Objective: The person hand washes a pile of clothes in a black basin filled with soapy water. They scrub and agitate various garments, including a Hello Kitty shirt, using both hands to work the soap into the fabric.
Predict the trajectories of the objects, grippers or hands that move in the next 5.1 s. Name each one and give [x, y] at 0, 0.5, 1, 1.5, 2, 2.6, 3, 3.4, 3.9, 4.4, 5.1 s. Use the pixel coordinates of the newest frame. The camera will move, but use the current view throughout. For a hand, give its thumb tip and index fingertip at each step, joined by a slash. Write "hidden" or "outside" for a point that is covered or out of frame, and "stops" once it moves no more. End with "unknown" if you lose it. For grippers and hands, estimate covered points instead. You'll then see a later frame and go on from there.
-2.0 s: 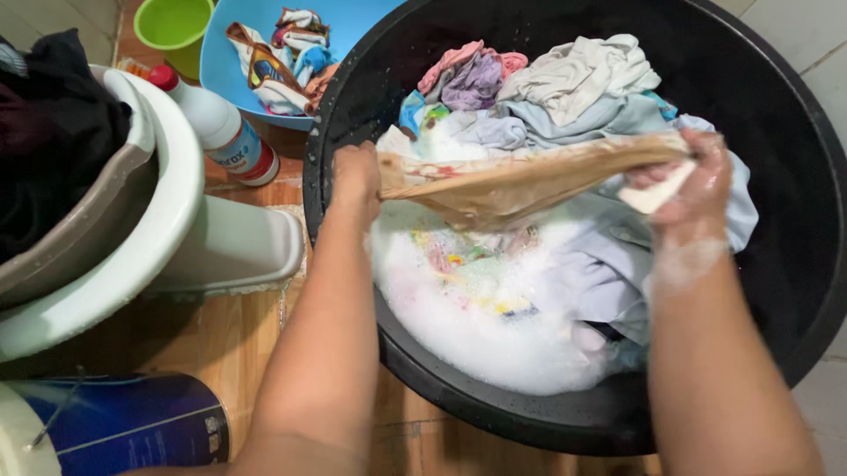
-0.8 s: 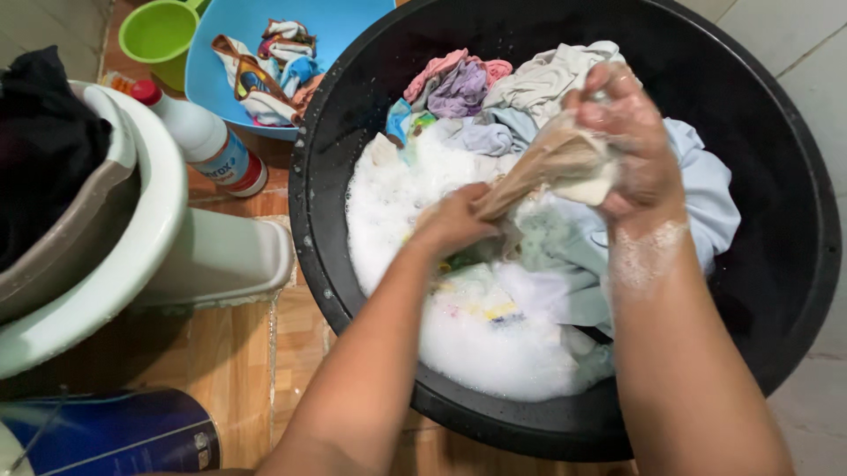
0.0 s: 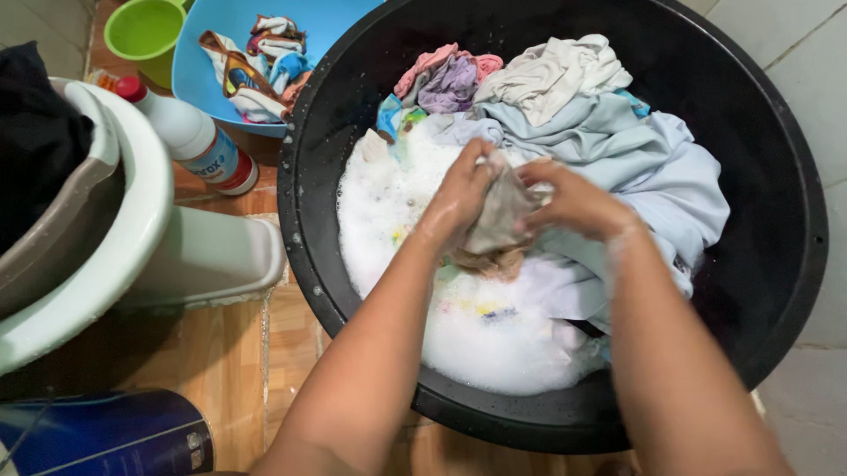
beige Hello Kitty shirt: [498, 218] [491, 224] [491, 179] [476, 212] [525, 187] [546, 187] [526, 173] [520, 200] [560, 150] [473, 220] [481, 166]
white soap bar: [540, 196] [560, 196] [580, 196] [600, 197] [594, 186] [587, 172] [581, 163] hidden hidden hidden hidden
left hand: [495, 165]/[493, 158] [471, 202]/[472, 207] [454, 112]/[511, 131] [402, 163]/[419, 172] [473, 172]/[488, 178] [474, 167]/[508, 158] [504, 117]/[511, 104] [537, 183]/[551, 203] [522, 107]/[559, 99] [481, 187]/[464, 213] [519, 194]/[496, 135]
right hand: [521, 228]/[511, 185] [522, 209]/[516, 206] [492, 194]/[484, 170] [577, 151]/[574, 159] [480, 152]/[471, 138] [497, 172]/[474, 162] [556, 167]/[548, 160] [548, 142]/[518, 144] [577, 147]/[547, 131] [492, 171]/[468, 176] [519, 182]/[504, 176]

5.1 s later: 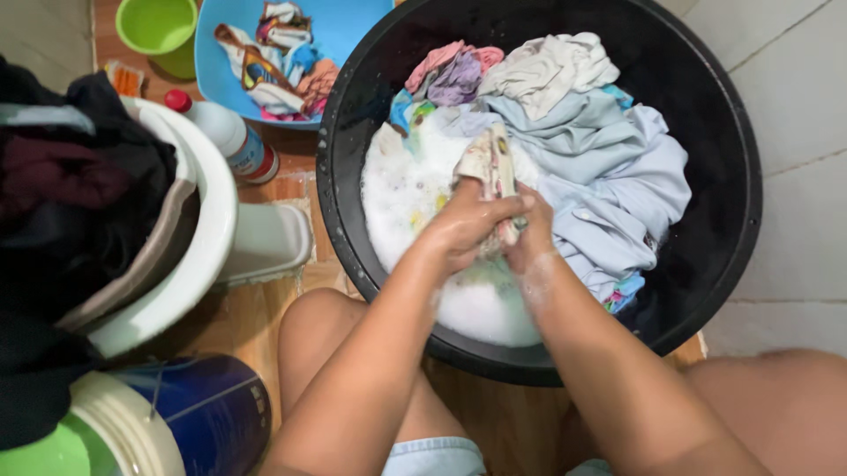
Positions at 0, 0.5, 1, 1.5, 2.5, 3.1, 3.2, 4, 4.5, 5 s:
beige Hello Kitty shirt: [490, 178] [468, 195] [469, 182] [485, 140] [481, 151] [446, 150] [462, 171] [481, 182] [453, 184] [462, 191]
left hand: [522, 206]/[502, 159] [491, 184]/[507, 196] [481, 160]/[491, 175] [449, 90]/[475, 92] [462, 132]/[476, 115] [407, 137]/[411, 114] [415, 146]/[426, 137] [438, 170]/[441, 169] [445, 178]/[449, 166] [447, 169]/[473, 174]
right hand: [518, 186]/[506, 179] [508, 177]/[495, 159] [487, 144]/[457, 153] [529, 129]/[510, 126] [493, 134]/[496, 113] [499, 162]/[495, 148] [490, 146]/[482, 148] [540, 155]/[550, 142] [437, 184]/[442, 174] [476, 174]/[470, 175]

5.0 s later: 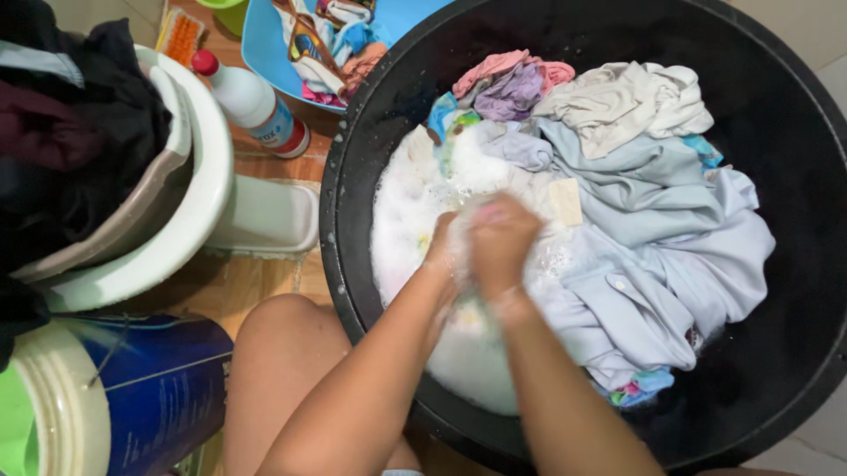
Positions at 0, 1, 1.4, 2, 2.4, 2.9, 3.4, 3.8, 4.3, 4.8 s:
beige Hello Kitty shirt: [472, 231] [479, 242] [491, 244] [503, 222] [484, 241] [488, 246] [494, 245] [474, 244] [480, 250] [486, 256]
left hand: [463, 202]/[492, 213] [476, 215]/[490, 233] [492, 198]/[493, 200] [378, 200]/[392, 206] [417, 199]/[404, 184] [443, 216]/[440, 217] [480, 245]/[468, 236] [426, 193]/[444, 192] [478, 220]/[492, 226] [476, 241]/[472, 238]
right hand: [491, 217]/[485, 217] [491, 212]/[481, 215] [508, 233]/[505, 192] [660, 186]/[646, 176] [589, 197]/[596, 181] [495, 257]/[485, 205] [524, 216]/[526, 183] [504, 233]/[513, 216] [483, 219]/[478, 218] [506, 239]/[513, 199]

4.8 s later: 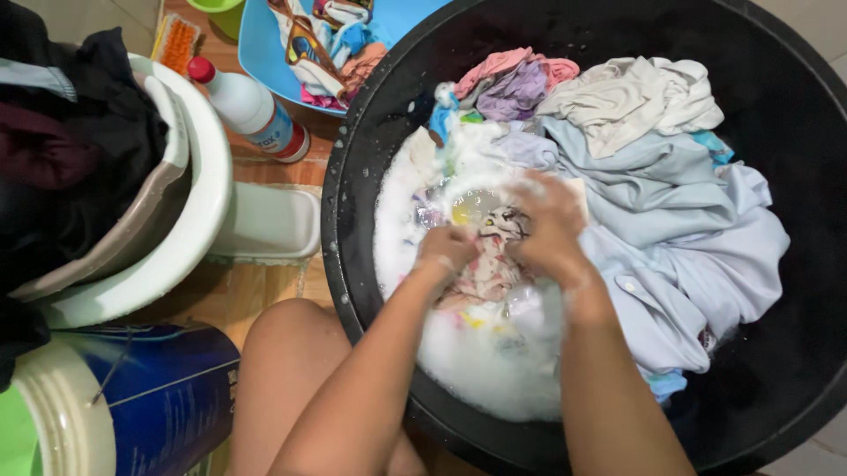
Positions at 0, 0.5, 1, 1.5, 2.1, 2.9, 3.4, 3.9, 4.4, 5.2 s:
beige Hello Kitty shirt: [487, 258] [440, 227] [469, 234] [478, 207] [494, 226] [475, 244] [451, 198] [495, 176] [472, 192] [488, 178]
white soap bar: [576, 197] [576, 197] [576, 197] [576, 197] hidden hidden [562, 140] hidden hidden hidden
left hand: [477, 243]/[473, 240] [455, 197]/[466, 203] [420, 213]/[419, 213] [460, 212]/[457, 204] [451, 211]/[444, 199] [440, 193]/[448, 189] [336, 206]/[392, 155] [475, 195]/[488, 185] [411, 188]/[441, 175] [495, 206]/[490, 192]
right hand: [507, 241]/[513, 199] [416, 228]/[427, 225] [515, 201]/[538, 185] [485, 232]/[488, 206] [529, 180]/[523, 174] [559, 193]/[560, 178] [553, 149]/[557, 135] [503, 173]/[466, 179] [492, 202]/[492, 170] [496, 175]/[484, 156]

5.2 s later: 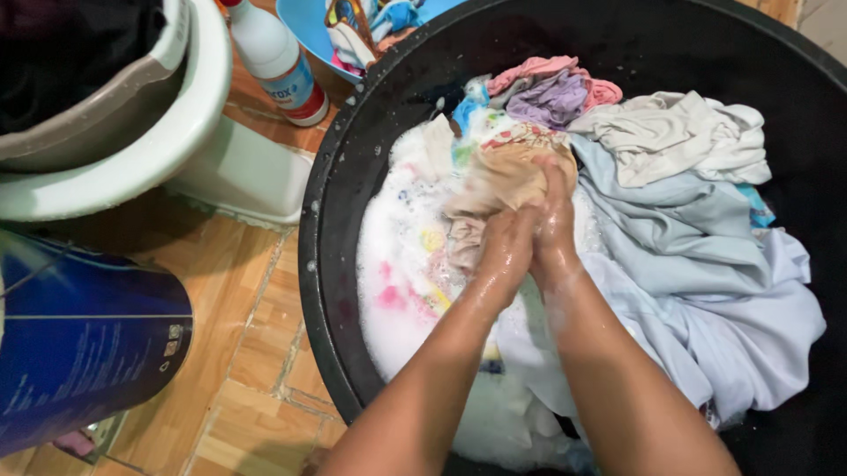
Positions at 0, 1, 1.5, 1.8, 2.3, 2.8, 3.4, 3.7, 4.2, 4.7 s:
beige Hello Kitty shirt: [510, 178] [521, 192] [500, 192] [503, 185] [500, 178] [472, 189] [492, 222] [483, 218] [458, 180] [502, 217]
left hand: [508, 213]/[507, 198] [478, 177]/[490, 167] [456, 177]/[461, 169] [434, 200]/[460, 182] [458, 183]/[458, 180] [472, 153]/[473, 157] [485, 194]/[499, 198] [476, 182]/[487, 179] [406, 149]/[419, 144] [488, 185]/[501, 189]
right hand: [520, 174]/[511, 153] [479, 200]/[483, 172] [463, 207]/[476, 174] [464, 203]/[459, 179] [489, 207]/[493, 180] [490, 215]/[485, 179] [495, 193]/[495, 196] [533, 180]/[542, 187] [511, 205]/[516, 185] [489, 186]/[495, 194]

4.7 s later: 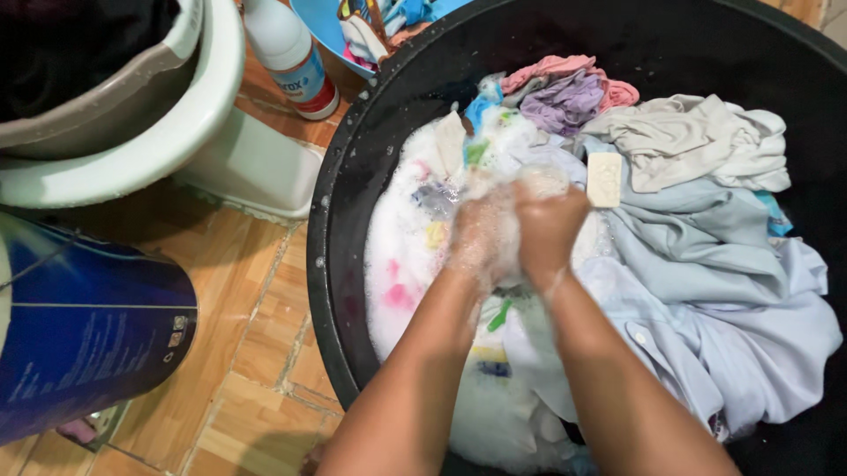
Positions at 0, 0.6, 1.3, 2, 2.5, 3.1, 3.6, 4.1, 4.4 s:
beige Hello Kitty shirt: [510, 218] [487, 215] [510, 191] [441, 202] [490, 212] [505, 188] [487, 223] [486, 227] [482, 208]
left hand: [496, 186]/[508, 191] [450, 193]/[434, 191] [423, 182]/[430, 186] [440, 176]/[458, 176] [454, 173]/[421, 173] [384, 132]/[387, 141] [483, 253]/[461, 236] [460, 216]/[459, 219] [459, 174]/[460, 180]
right hand: [498, 187]/[503, 195] [507, 236]/[532, 237] [634, 141]/[641, 151] [446, 217]/[451, 192] [541, 185]/[562, 187] [626, 150]/[635, 162] [510, 245]/[509, 229] [508, 216]/[510, 209] [536, 206]/[532, 200]

